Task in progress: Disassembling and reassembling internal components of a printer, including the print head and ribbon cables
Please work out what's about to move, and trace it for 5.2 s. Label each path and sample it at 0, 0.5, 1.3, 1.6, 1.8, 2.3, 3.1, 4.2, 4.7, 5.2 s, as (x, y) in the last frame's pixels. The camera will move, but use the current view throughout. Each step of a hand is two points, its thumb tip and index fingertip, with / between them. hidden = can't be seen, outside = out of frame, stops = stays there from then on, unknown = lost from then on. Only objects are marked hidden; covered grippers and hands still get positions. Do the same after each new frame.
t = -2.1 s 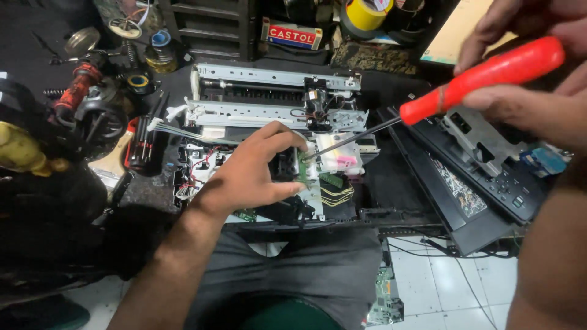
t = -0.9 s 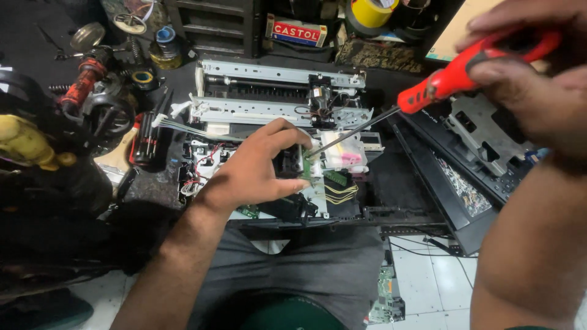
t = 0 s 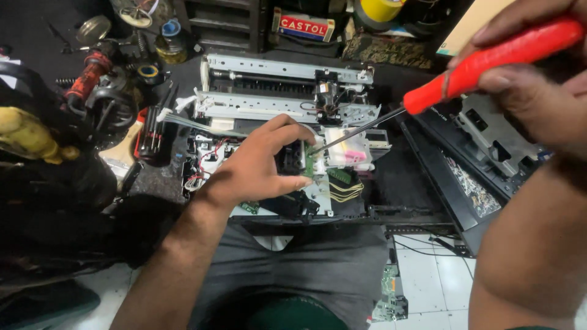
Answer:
red-handled screwdriver: (433, 93) (437, 88) (434, 91) (434, 89) (430, 88) (532, 176) (407, 191) (402, 197) (402, 196) (401, 191)
black print head assembly with translucent ink damper: (310, 159) (310, 156) (309, 157) (309, 156) (309, 156) (310, 150) (316, 153) (312, 152) (308, 122) (303, 124)
left hand: (308, 184)/(315, 145) (309, 181)/(314, 145) (307, 182)/(314, 144) (308, 182)/(315, 143) (308, 184)/(315, 143) (305, 183)/(313, 109) (311, 187)/(309, 130) (296, 180)/(302, 121) (302, 135)/(288, 94) (309, 119)/(287, 99)
right hand: (483, 74)/(483, 36) (496, 51)/(504, 35) (456, 72)/(482, 48) (487, 63)/(478, 40) (463, 63)/(468, 55) outside/(568, 202) (410, 212)/(425, 202) (403, 219)/(422, 206) (405, 228)/(422, 203) (401, 213)/(420, 204)

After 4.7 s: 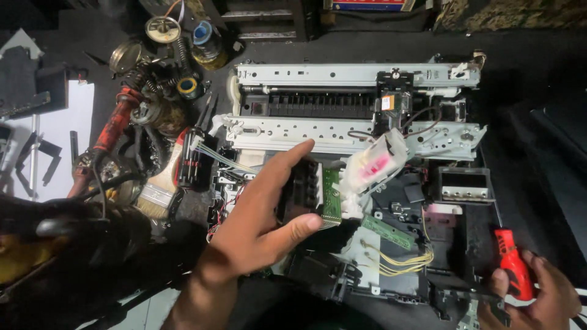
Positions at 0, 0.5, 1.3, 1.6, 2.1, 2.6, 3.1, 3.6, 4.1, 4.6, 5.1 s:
red-handled screwdriver: (504, 235) (503, 230) (509, 278) stops
black print head assembly with translucent ink damper: (331, 192) (326, 191) (338, 200) (338, 210) (308, 188) (293, 166) (295, 168) (288, 172) (284, 176) (277, 176) (276, 167)
left hand: (317, 220)/(308, 144) (326, 199)/(312, 143) (352, 241)/(333, 139) (342, 261)/(334, 147) (282, 269)/(198, 156) (288, 182)/(254, 122) (296, 181)/(261, 117) (295, 199)/(253, 123) (296, 220)/(267, 126) (274, 200)/(261, 130) (260, 181)/(260, 133)
right hand: (501, 282)/(538, 255) (496, 265)/(533, 256) outside/(501, 238) (397, 231)/(364, 175) (394, 193)/(376, 159) (341, 197)/(345, 176) (318, 201)/(330, 175) (334, 209)/(326, 171) (322, 217)/(325, 169) (317, 221)/(317, 179) (333, 215)/(336, 182)

